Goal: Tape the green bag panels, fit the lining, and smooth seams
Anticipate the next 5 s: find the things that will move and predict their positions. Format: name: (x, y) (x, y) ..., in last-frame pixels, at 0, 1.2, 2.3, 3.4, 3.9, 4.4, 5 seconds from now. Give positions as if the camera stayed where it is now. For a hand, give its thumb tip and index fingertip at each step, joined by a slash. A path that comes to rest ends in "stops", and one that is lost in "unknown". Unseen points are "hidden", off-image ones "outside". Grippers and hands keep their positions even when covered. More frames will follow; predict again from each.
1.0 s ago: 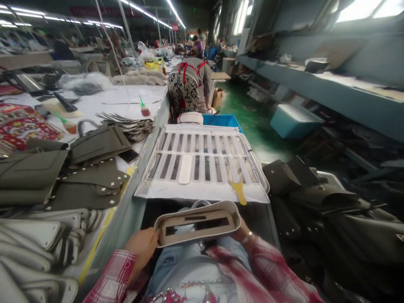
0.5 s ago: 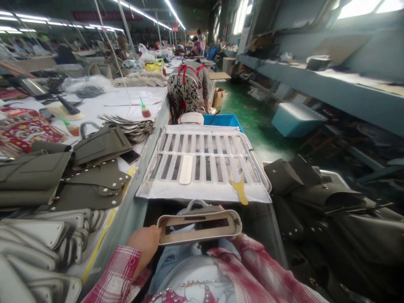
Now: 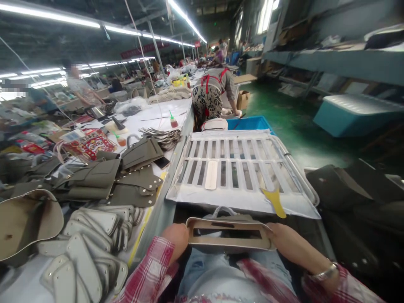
lining insert with cream oblong base: (211, 174) (211, 174) (211, 174) (211, 174) (211, 174) (211, 174) (212, 166)
left hand: (185, 228)/(182, 235) (188, 232)/(185, 243) (186, 233)/(184, 245) (192, 233)/(185, 244) unknown
right hand: (263, 229)/(261, 235) (258, 221)/(258, 226) (268, 230)/(268, 237) unknown

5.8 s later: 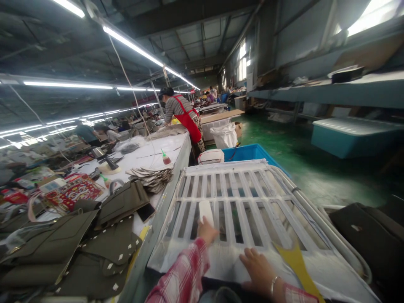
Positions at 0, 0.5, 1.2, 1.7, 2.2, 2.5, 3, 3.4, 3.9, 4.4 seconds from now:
lining insert with cream oblong base: (206, 215) (177, 194) outside outside outside outside outside outside outside outside
left hand: (217, 230)/(204, 218) (177, 224)/(175, 206) unknown
right hand: (249, 288)/(241, 259) (248, 282)/(241, 257) outside/(232, 271) outside outside outside outside outside outside outside

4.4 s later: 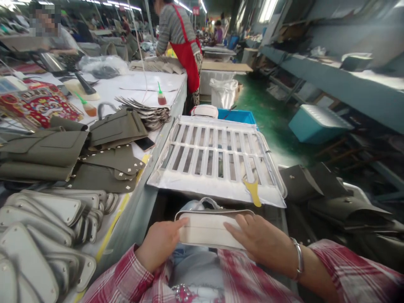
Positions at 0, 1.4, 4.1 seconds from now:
olive green bag shell with handles: (215, 230) (215, 221) (224, 228)
lining insert with cream oblong base: (213, 231) (223, 223) (224, 223)
left hand: (176, 230)/(187, 220) (225, 261)/(240, 228) (178, 213)/(173, 227)
right hand: (239, 241)/(225, 224) (253, 221)/(243, 213) unknown

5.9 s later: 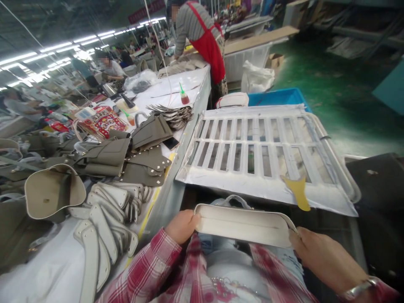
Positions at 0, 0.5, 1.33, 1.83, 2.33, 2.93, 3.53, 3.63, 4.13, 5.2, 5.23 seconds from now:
olive green bag shell with handles: (244, 229) (244, 228) (247, 229) (247, 230) (241, 226) (234, 227) (235, 226) (235, 226) (234, 225) (233, 223) (232, 222)
lining insert with cream oblong base: (244, 226) (244, 226) (247, 227) (247, 228) (241, 225) (235, 226) (236, 226) (236, 225) (235, 226) (234, 224) (233, 223)
left hand: (198, 213)/(195, 225) (196, 214)/(194, 226) (198, 217)/(195, 225) (199, 211)/(193, 222) (204, 211)/(194, 222) (262, 255)/(277, 239) (266, 265)/(275, 238) (267, 265)/(276, 238) (262, 254)/(274, 237) (272, 268)/(279, 236) (274, 274)/(281, 237)

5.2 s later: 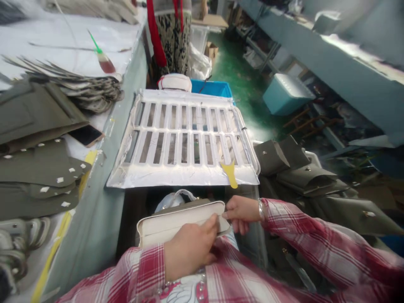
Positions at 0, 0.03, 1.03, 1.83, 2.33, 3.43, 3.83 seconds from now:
olive green bag shell with handles: (182, 226) (182, 225) (197, 231) (201, 236) (209, 238) (191, 233) (185, 231)
lining insert with cream oblong base: (184, 226) (183, 226) (197, 232) (202, 237) (211, 240) (191, 237) (186, 235)
left hand: (217, 260)/(222, 225) (220, 265)/(224, 226) (157, 232)/(163, 211) (209, 219)/(227, 216) (213, 228)/(226, 221) (171, 226)/(187, 215) (158, 228)/(174, 216)
right hand: (218, 218)/(233, 222) (219, 219)/(234, 223) (231, 228)/(222, 211) (238, 234)/(227, 214) (232, 216)/(226, 218) (194, 217)/(187, 218) (174, 216)/(167, 217)

